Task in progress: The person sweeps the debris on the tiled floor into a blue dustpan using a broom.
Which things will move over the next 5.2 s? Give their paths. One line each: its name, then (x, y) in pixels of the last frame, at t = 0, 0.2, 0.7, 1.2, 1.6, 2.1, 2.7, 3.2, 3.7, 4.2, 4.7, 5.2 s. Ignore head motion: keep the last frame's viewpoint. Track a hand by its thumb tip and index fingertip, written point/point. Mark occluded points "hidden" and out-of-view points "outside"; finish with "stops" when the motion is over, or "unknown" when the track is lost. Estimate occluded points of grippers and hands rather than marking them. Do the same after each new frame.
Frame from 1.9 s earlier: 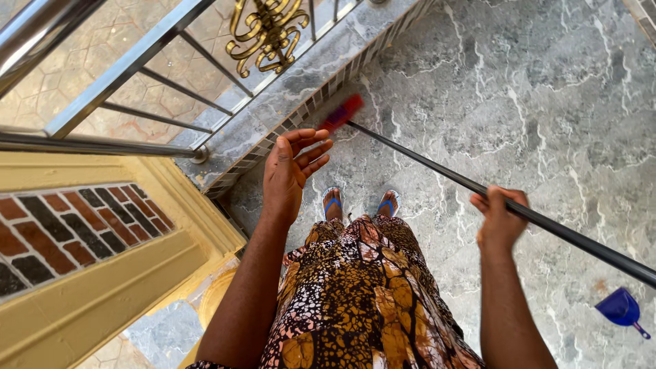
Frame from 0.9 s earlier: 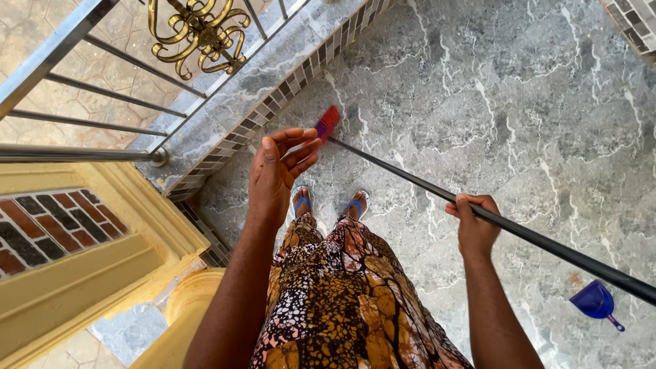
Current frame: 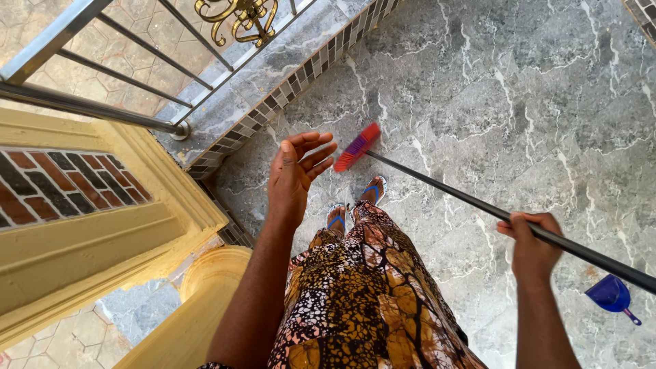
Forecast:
red broom with long black handle: (461, 195) (458, 191) (452, 208) (420, 187) (469, 198) (466, 190) (451, 178) (487, 175) (468, 169) (449, 144) (457, 157) (450, 138)
left hand: (284, 143)/(315, 135) (284, 143)/(315, 136) (278, 145)/(308, 138) (270, 167)/(301, 155) (297, 162)/(325, 152) (324, 153)/(351, 146) (310, 133)/(340, 129) (294, 124)/(324, 120) (301, 102)/(330, 101) (310, 80)/(338, 82) (294, 46)/(324, 52) (306, 15)/(337, 27)
right hand: (518, 214)/(521, 217) (517, 206)/(522, 210) (495, 219)/(499, 222) (447, 191)/(452, 190) (522, 209)/(528, 215) (492, 198)/(495, 199) (483, 190)/(489, 192) (542, 190)/(550, 197) (495, 177)/(500, 181) (484, 153)/(490, 158) (492, 170)/(497, 174) (480, 151)/(487, 154)

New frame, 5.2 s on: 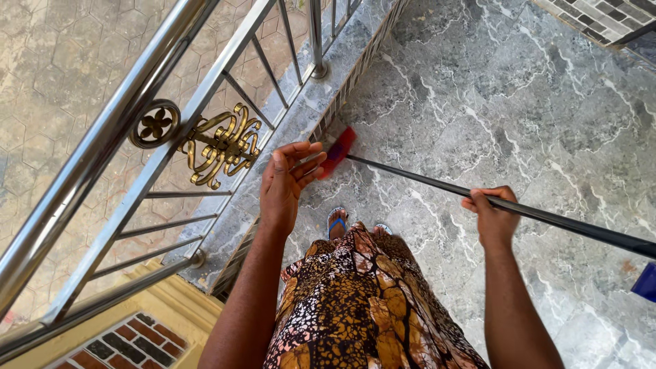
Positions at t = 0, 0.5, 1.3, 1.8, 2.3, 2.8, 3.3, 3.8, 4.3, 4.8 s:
red broom with long black handle: (441, 184) (435, 171) (453, 183) (513, 199) (510, 207) (521, 213) (480, 215) (492, 219) (495, 227) (487, 201)
left hand: (275, 154)/(306, 146) (282, 152)/(312, 147) (318, 142)/(344, 140) (354, 134)/(377, 134) (403, 128)/(420, 132) (479, 195)/(478, 182) (459, 216)/(465, 208) (462, 222)/(476, 217) (469, 216)/(484, 211) (450, 204)/(463, 193)
right hand: (473, 191)/(481, 192) (468, 175)/(476, 177) (482, 190)/(488, 192) (565, 211)/(571, 219) (544, 216)/(550, 219) (576, 234)/(584, 241) (514, 224)/(513, 223) (616, 271)/(627, 271) unknown

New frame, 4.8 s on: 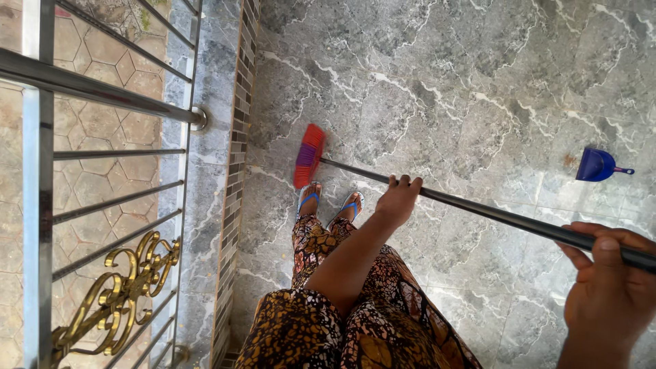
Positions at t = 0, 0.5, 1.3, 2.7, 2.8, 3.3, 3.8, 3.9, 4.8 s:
red broom with long black handle: (446, 199) (442, 199) (438, 195) (459, 199) (468, 198) (490, 203) (466, 198) (474, 201) (435, 189)
left hand: (412, 197)/(418, 180) (399, 197)/(411, 180) (390, 191)/(404, 173) (407, 195)/(420, 174) (417, 195)/(431, 175) (441, 199)/(459, 179) (409, 192)/(425, 169) (419, 193)/(436, 172) (399, 187)/(407, 169)
right hand: (604, 245)/(601, 246) (597, 239)/(594, 241) (582, 229)/(577, 228) (624, 242)/(620, 239) (638, 247)/(632, 246) outside (601, 251)/(619, 253) (621, 259)/(639, 262) (593, 243)/(605, 244)

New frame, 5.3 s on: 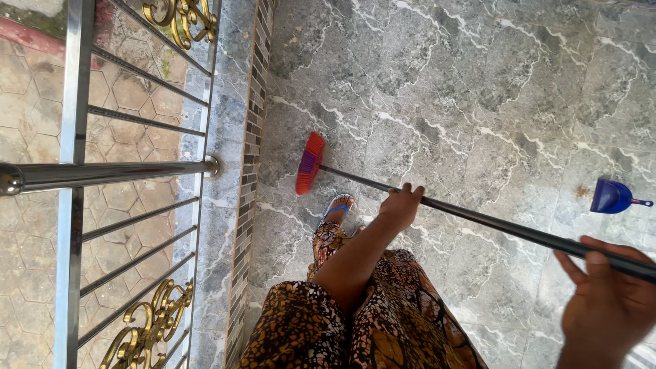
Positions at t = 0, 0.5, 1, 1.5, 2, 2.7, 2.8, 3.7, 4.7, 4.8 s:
red broom with long black handle: (446, 207) (423, 205) (436, 200) (459, 200) (430, 192) (413, 191) (427, 190) (411, 176) (379, 185) (386, 184)
left hand: (413, 205)/(417, 186) (384, 202)/(389, 184) (400, 200)/(403, 180) (422, 199)/(426, 184) (389, 189)/(389, 174) (371, 188)/(370, 175) (385, 189)/(384, 174) (381, 177)/(379, 163) (345, 181)/(346, 168) (351, 180)/(352, 166)
right hand: (588, 255)/(596, 255) (550, 248)/(550, 242) (600, 251)/(599, 250) (643, 256)/(638, 255) (557, 232)/(559, 227) (531, 222)/(534, 214) (560, 225)/(565, 223) (570, 216)/(571, 216) (480, 221)/(487, 215) (486, 225)/(491, 226)

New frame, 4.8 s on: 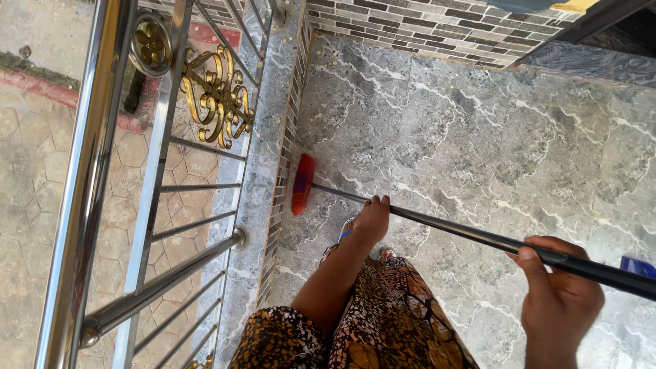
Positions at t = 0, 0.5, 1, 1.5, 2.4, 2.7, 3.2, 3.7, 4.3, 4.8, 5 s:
red broom with long black handle: (420, 218) (420, 212) (439, 199) (419, 193) (429, 185) (413, 191) (408, 185) (419, 187) (424, 181) (415, 161) (432, 157)
left hand: (382, 216)/(383, 204) (382, 213)/(379, 197) (402, 201)/(402, 190) (381, 195)/(381, 181) (394, 190)/(392, 175) (378, 189)/(377, 176) (375, 185)/(375, 171) (388, 187)/(389, 172) (393, 183)/(392, 169) (381, 163)/(378, 149) (395, 159)/(391, 146)
right hand: (525, 253)/(530, 254) (531, 246)/(537, 242) (595, 239)/(600, 241) (529, 215)/(535, 214) (587, 211)/(591, 214) (536, 220)/(541, 219) (551, 217)/(558, 215) (577, 237)/(579, 238) (589, 222)/(592, 221) (553, 181)/(555, 175) (604, 179)/(607, 182)

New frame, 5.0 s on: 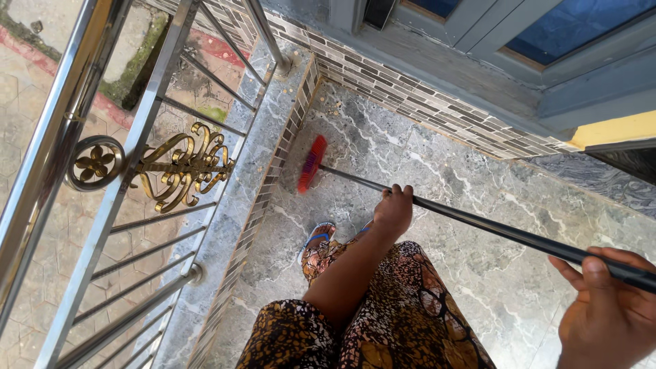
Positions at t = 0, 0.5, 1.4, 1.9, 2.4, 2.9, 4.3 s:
red broom with long black handle: (439, 208) (434, 210) (443, 194) (453, 194) (453, 199) (456, 211) (530, 323)
left hand: (402, 205)/(402, 193) (392, 201)/(394, 187) (403, 189)/(403, 179) (414, 187)/(416, 175) (413, 192)/(417, 177) (415, 201)/(420, 190) (486, 286)/(496, 281)
right hand: (585, 257)/(588, 261) (553, 253)/(555, 253) (584, 246)/(587, 249) (577, 253)/(581, 255) (561, 259)/(569, 259) (575, 281)/(584, 286) outside

